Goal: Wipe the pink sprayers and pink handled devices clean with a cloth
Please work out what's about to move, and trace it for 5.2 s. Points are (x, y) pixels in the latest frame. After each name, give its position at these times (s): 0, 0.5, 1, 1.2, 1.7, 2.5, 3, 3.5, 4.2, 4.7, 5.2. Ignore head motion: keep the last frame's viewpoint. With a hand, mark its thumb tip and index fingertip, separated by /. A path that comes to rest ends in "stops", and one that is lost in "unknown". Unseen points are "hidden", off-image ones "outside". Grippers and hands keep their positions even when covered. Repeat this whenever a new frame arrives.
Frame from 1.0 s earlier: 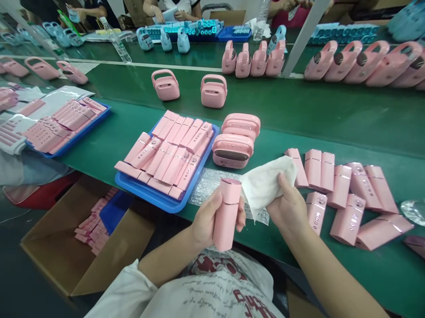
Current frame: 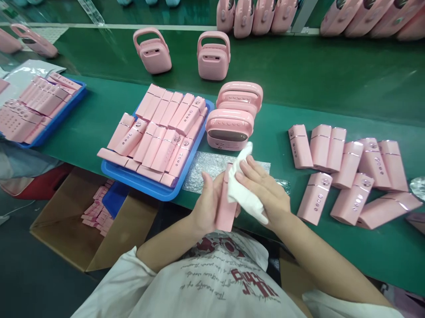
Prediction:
white cloth: (244, 190) (273, 166) (272, 174) (246, 190) (274, 165) (271, 168) (250, 190) (298, 173) (364, 127) (303, 45) (277, 31)
pink sprayer: (226, 201) (236, 198) (233, 189) (229, 186) (233, 194) (240, 192) (240, 200) (244, 181) (347, 160) hidden hidden
pink handled device: (213, 58) (213, 58) (213, 58) (213, 58) (213, 58) (213, 58) (213, 58) (213, 58) (213, 58) (213, 58) (223, 12)
left hand: (203, 163)/(245, 167) (242, 181)/(242, 182) (217, 159)/(243, 175) (212, 160)/(241, 171) (226, 172)/(243, 183) (241, 211)/(247, 173) (252, 206)/(238, 157) (249, 192)/(230, 151) (239, 201)/(250, 181) unknown
right hand: (240, 202)/(231, 183) (286, 154)/(269, 154) (266, 172)/(253, 158) (243, 200)/(236, 177) (283, 156)/(273, 157) (275, 155)/(267, 156) (250, 191)/(236, 181) (286, 165)/(269, 161) (347, 130)/(345, 137) (304, 38)/(310, 39) outside

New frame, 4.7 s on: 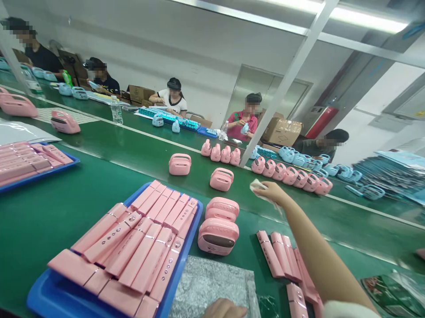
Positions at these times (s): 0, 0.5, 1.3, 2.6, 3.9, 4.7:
white cloth: (259, 188) (251, 186) outside (233, 285) (237, 292) hidden
pink handled device: (221, 179) (234, 183) (207, 301) (195, 306) (195, 310) (199, 309)
right hand: (259, 187)/(261, 186) (249, 168)/(250, 171) outside (229, 304)/(217, 263) outside/(221, 270) unknown

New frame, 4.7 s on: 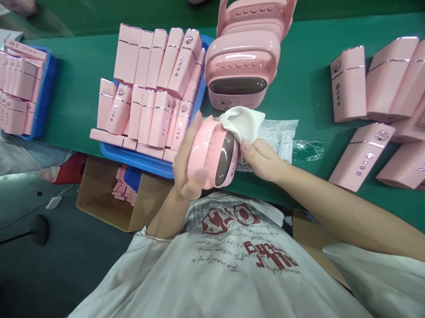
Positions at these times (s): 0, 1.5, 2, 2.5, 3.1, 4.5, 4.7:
white cloth: hidden (242, 170) (286, 123) (268, 103) (286, 121) hidden outside
pink sprayer: (349, 84) (349, 84) (349, 84) (349, 84) (349, 84) hidden (352, 43)
pink handled device: (214, 155) (228, 132) (224, 127) (231, 139) (255, 154) outside outside
left hand: (205, 171)/(207, 116) (169, 115)/(213, 106) (180, 119)/(209, 96) (180, 125)/(212, 100) (246, 156)/(265, 138) (245, 154)/(252, 160) (242, 152)/(251, 157)

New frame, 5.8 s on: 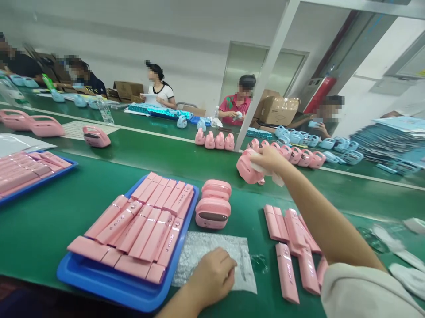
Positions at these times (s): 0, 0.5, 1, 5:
white cloth: (266, 170) (259, 273) (416, 208) (217, 266)
pink handled device: (249, 168) (240, 258) (229, 254) (206, 256)
left hand: (229, 267)/(236, 270) (243, 275)/(235, 233) (233, 267)/(222, 231) (194, 283)/(199, 244)
right hand: (250, 158)/(256, 163) (235, 251)/(236, 254) outside/(419, 195) (220, 291)/(208, 273)

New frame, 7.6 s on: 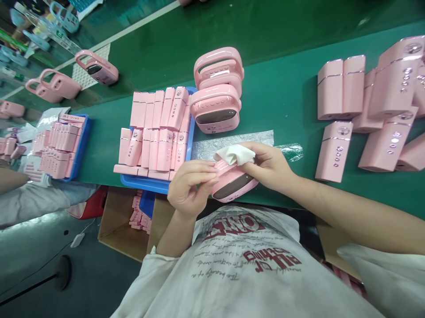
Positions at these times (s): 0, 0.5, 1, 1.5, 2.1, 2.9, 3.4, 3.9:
white cloth: (236, 155) (235, 154) (254, 119) (257, 127) (255, 141) (295, 117) (242, 156) (255, 141)
pink handled device: (232, 180) (230, 179) (235, 159) (246, 171) (227, 158) (237, 168) (218, 163) (223, 156)
left hand: (217, 176)/(216, 177) (172, 200)/(182, 204) (243, 195)/(209, 152) (257, 210)/(234, 145) (227, 179)/(218, 136) (204, 157)/(230, 153) (191, 154)/(222, 147) (186, 152)/(217, 142)
right hand: (236, 164)/(226, 155) (236, 163)/(227, 155) (246, 134)/(243, 131) (256, 140)/(247, 136) (275, 146)/(249, 144) (310, 112)/(297, 111) (242, 193)/(251, 193) (243, 176)/(248, 179)

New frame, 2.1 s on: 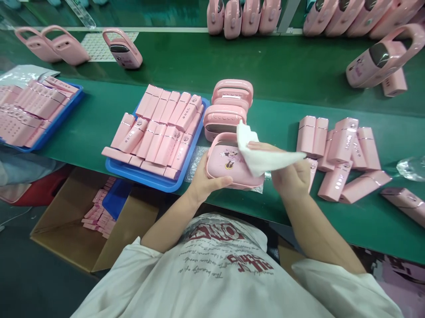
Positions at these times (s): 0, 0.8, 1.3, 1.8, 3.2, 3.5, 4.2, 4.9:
white cloth: (260, 155) (288, 145) (245, 165) (259, 154) hidden hidden hidden (259, 183)
pink handled device: (234, 163) (234, 175) (219, 167) (226, 162) (249, 160) (242, 163) (218, 158) (236, 166)
left hand: (234, 179)/(227, 144) (210, 159)/(229, 162) (198, 154)/(224, 155) (195, 150)/(222, 149) (223, 167)/(206, 143) (222, 145)/(221, 157) (209, 144)/(210, 155) (228, 181)/(243, 171)
right hand: (275, 161)/(255, 155) (299, 144)/(289, 141) (242, 194)/(246, 197) (245, 180)/(246, 185) unknown

